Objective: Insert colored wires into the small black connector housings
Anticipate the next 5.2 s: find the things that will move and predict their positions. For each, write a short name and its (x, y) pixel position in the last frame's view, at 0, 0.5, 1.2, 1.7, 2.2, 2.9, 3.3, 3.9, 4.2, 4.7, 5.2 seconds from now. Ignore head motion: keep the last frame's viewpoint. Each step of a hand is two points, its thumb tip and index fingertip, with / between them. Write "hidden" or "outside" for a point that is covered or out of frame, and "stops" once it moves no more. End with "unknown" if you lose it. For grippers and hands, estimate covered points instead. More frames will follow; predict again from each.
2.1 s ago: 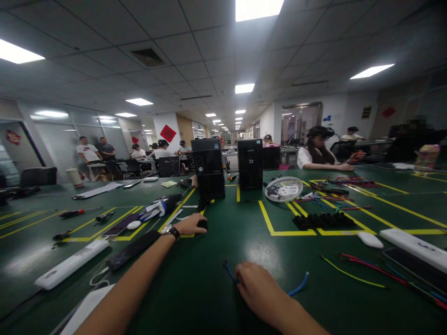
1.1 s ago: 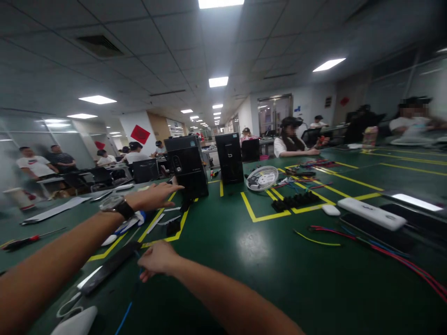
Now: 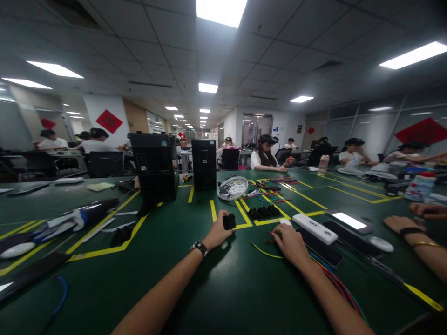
small black connector housing: (229, 221) (175, 257) (176, 254) (169, 246) (172, 248) (178, 249) (180, 252) (167, 257) (173, 253) (168, 256) (165, 254)
red wire: (288, 245) (292, 242) (269, 199) (194, 258) (202, 263) (218, 265) (221, 261) (222, 267) (221, 266) (215, 274) (218, 271)
left hand: (232, 231)/(229, 218) (183, 265)/(176, 246) (175, 255)/(176, 240) (168, 247)/(168, 234) (172, 250)/(175, 235) (178, 255)/(181, 236) (182, 257)/(184, 240) (168, 237)/(174, 233) (172, 239)/(172, 236) (163, 241)/(160, 239) (167, 240)/(162, 232)
right hand: (274, 233)/(273, 235) (277, 210)/(276, 214) (259, 184)/(255, 184) (179, 253)/(181, 269) (182, 258)/(181, 274) (185, 259)/(185, 275) (187, 261)/(189, 277) (179, 264)/(177, 278) (185, 262)/(181, 279) (174, 271)/(174, 275) (179, 263)/(177, 277)

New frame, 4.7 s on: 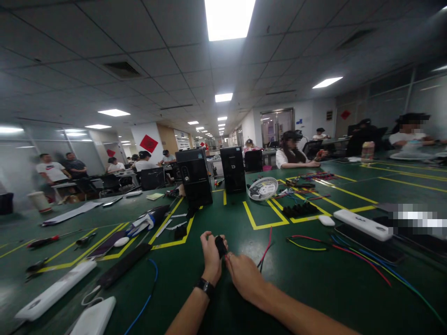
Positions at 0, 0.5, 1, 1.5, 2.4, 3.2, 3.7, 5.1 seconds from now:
small black connector housing: (221, 247) (221, 243) (218, 248) (219, 237) (192, 228) stops
red wire: (262, 262) (265, 259) (265, 250) (265, 250) (265, 250) (114, 254) (158, 291) (158, 291)
small black connector housing: (288, 211) (288, 211) (288, 211) (288, 211) (288, 211) (288, 211) (288, 211) (266, 214)
red wire: (346, 250) (346, 250) (346, 250) (346, 250) (346, 250) (346, 250) (346, 250) (314, 220)
left hand: (216, 235)/(212, 234) (220, 233)/(215, 227) (212, 232)/(213, 235) (215, 239)/(219, 237) (227, 246)/(232, 242) unknown
right hand: (228, 258)/(227, 263) (231, 252)/(231, 264) (230, 255)/(230, 247) (218, 240)/(216, 232) (196, 228)/(190, 223) (162, 216)/(156, 222) (194, 242)/(193, 236) (316, 220)/(310, 217)

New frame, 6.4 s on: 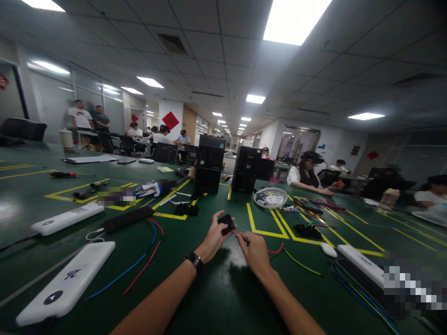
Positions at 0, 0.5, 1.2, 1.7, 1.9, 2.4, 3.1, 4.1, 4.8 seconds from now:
small black connector housing: (226, 223) (232, 224) (234, 226) (239, 230) (237, 230) (228, 236) (224, 228) (221, 230) (219, 225)
red wire: (271, 252) (274, 258) (276, 258) (280, 262) (282, 260) (275, 262) (269, 267) (254, 265) (256, 261)
left hand: (227, 225)/(223, 212) (233, 230)/(232, 216) (229, 219)/(234, 215) (235, 224)/(239, 220) (234, 221)/(239, 219) (227, 226)/(233, 227) (221, 218)/(224, 208) (216, 220)/(214, 210) (213, 214)/(208, 204)
right hand: (238, 235)/(237, 243) (236, 232)/(233, 246) (238, 231)/(240, 248) (236, 235)/(240, 252) (237, 235)/(242, 252) (229, 243)/(235, 259) (231, 239)/(227, 249) (223, 244)/(218, 254) (227, 242)/(222, 253)

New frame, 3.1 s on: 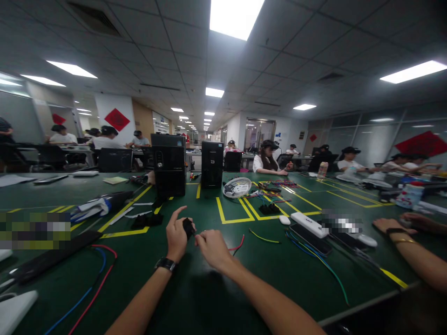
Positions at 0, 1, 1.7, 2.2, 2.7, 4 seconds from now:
small black connector housing: (188, 228) (185, 231) (183, 227) (188, 239) hidden (169, 213)
red wire: (235, 251) (223, 254) (224, 249) (87, 282) stops
left hand: (185, 218)/(187, 207) (181, 222)/(177, 213) (175, 217)/(170, 208) (189, 221)/(191, 225) (203, 230)/(208, 220) (216, 237)/(219, 225)
right hand: (198, 236)/(196, 248) (190, 244)/(187, 255) (194, 240)/(191, 253) (192, 248)/(195, 225) unknown

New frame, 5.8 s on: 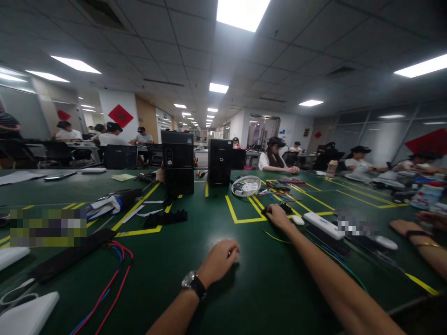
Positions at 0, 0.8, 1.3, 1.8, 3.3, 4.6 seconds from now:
blue wire: hidden (320, 246) (319, 241) (287, 224) (217, 237) (219, 238)
left hand: (237, 248)/(241, 251) (220, 226)/(217, 222) (222, 227)/(220, 223) (215, 221)/(219, 222) (205, 217)/(213, 215) (211, 223)/(216, 217)

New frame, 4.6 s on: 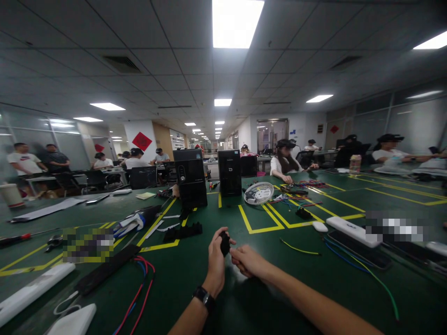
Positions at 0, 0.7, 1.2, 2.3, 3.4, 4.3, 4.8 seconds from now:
small black connector housing: (224, 244) (219, 246) hidden (225, 249) (206, 224) stops
blue wire: (230, 251) (226, 258) (224, 255) hidden hidden (154, 268) (147, 282)
right hand: (230, 247)/(237, 263) (229, 258)/(228, 271) (227, 255)/(227, 268) (224, 256)/(224, 242) (206, 224)/(206, 220) (157, 240)/(158, 247) (280, 206)/(280, 204)

